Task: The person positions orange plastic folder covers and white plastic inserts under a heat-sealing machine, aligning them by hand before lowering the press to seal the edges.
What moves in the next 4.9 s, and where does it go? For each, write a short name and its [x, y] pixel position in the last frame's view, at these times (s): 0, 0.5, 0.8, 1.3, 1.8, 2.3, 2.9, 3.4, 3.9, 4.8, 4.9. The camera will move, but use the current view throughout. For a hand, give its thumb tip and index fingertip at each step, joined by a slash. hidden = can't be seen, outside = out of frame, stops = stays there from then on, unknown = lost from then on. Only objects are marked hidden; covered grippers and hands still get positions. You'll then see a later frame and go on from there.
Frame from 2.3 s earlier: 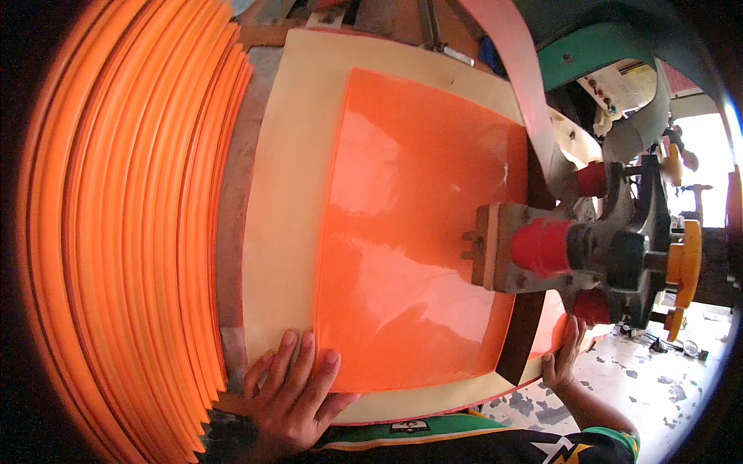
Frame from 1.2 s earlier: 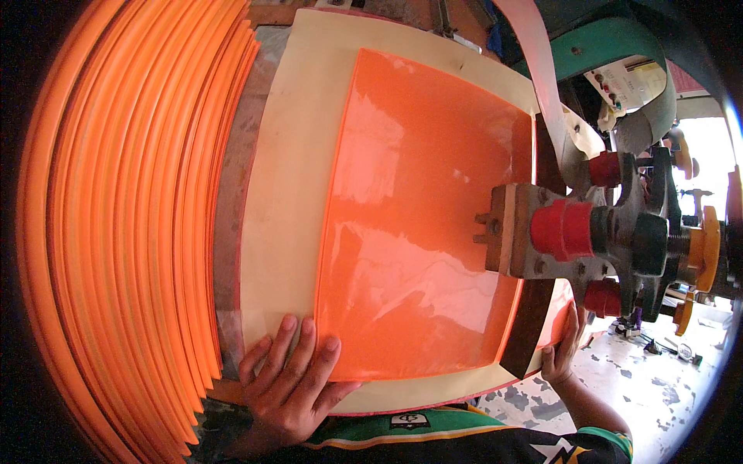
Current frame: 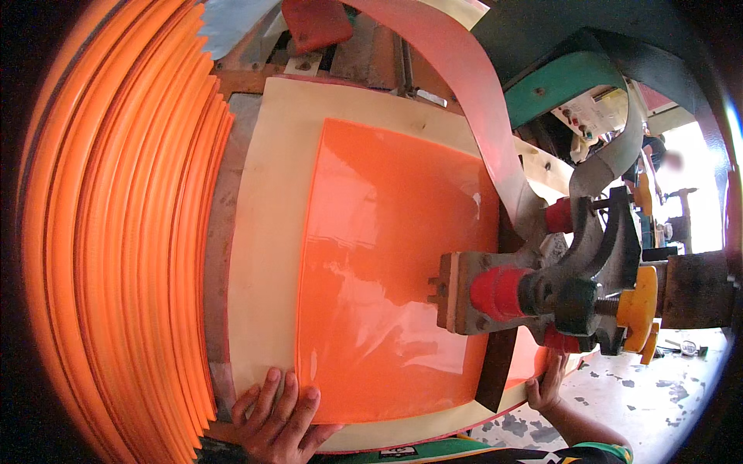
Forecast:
open orange plastic folder cover: [470, 278] [471, 279] [476, 289] [475, 305] [477, 306] [472, 300] [474, 292] [483, 298] [483, 304] stops
left hand: [332, 425]/[310, 389] [333, 425]/[313, 388] [330, 415]/[308, 377] [313, 397]/[291, 359] [303, 388]/[277, 351] [287, 379]/[261, 343] [276, 371]/[256, 339] [285, 366]/[271, 335] [303, 370]/[286, 341] [302, 377]/[286, 346] [303, 379]/[285, 348]
right hand: [524, 386]/[552, 350] [529, 381]/[551, 348] [529, 374]/[553, 332] [522, 369]/[550, 327] [518, 365]/[548, 326] [517, 363]/[546, 327] [519, 359]/[545, 327] [524, 353]/[546, 324] stops

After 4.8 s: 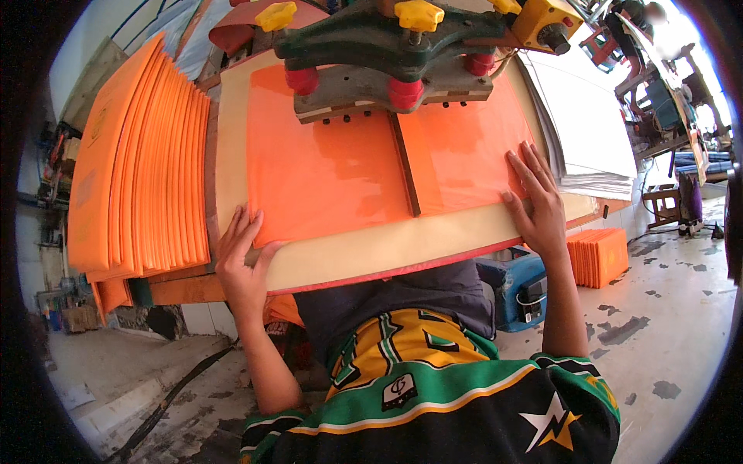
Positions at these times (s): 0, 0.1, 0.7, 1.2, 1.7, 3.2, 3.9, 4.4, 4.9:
left hand: [279, 243]/[258, 211] [279, 243]/[258, 213] [279, 246]/[256, 214] [278, 244]/[256, 211] [278, 241]/[255, 209] [267, 231]/[257, 215] [267, 229]/[257, 215] [264, 228]/[256, 215] [260, 229]/[253, 216]

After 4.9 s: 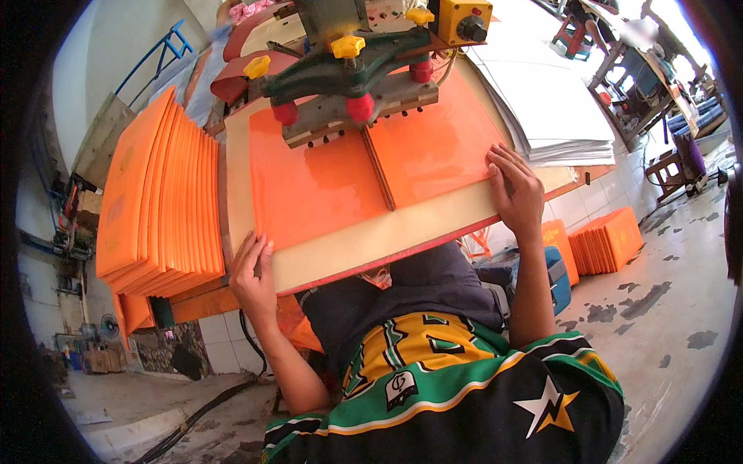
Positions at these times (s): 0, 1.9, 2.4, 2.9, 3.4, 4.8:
left hand: [267, 245]/[261, 236] [269, 244]/[264, 234] [269, 245]/[263, 234] [269, 245]/[263, 234] [269, 245]/[263, 234] [283, 247]/[267, 229]

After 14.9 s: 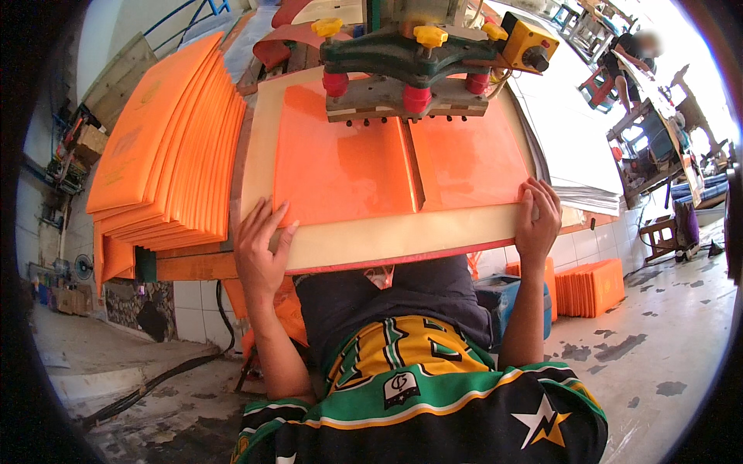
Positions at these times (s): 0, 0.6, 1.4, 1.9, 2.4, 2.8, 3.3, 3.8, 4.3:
right hand: [529, 191]/[526, 185] [529, 191]/[527, 186] [531, 191]/[528, 184] [529, 191]/[525, 186] [529, 191]/[525, 187] [531, 191]/[527, 185] [530, 191]/[527, 185] [530, 191]/[528, 183] [441, 214]/[441, 188]

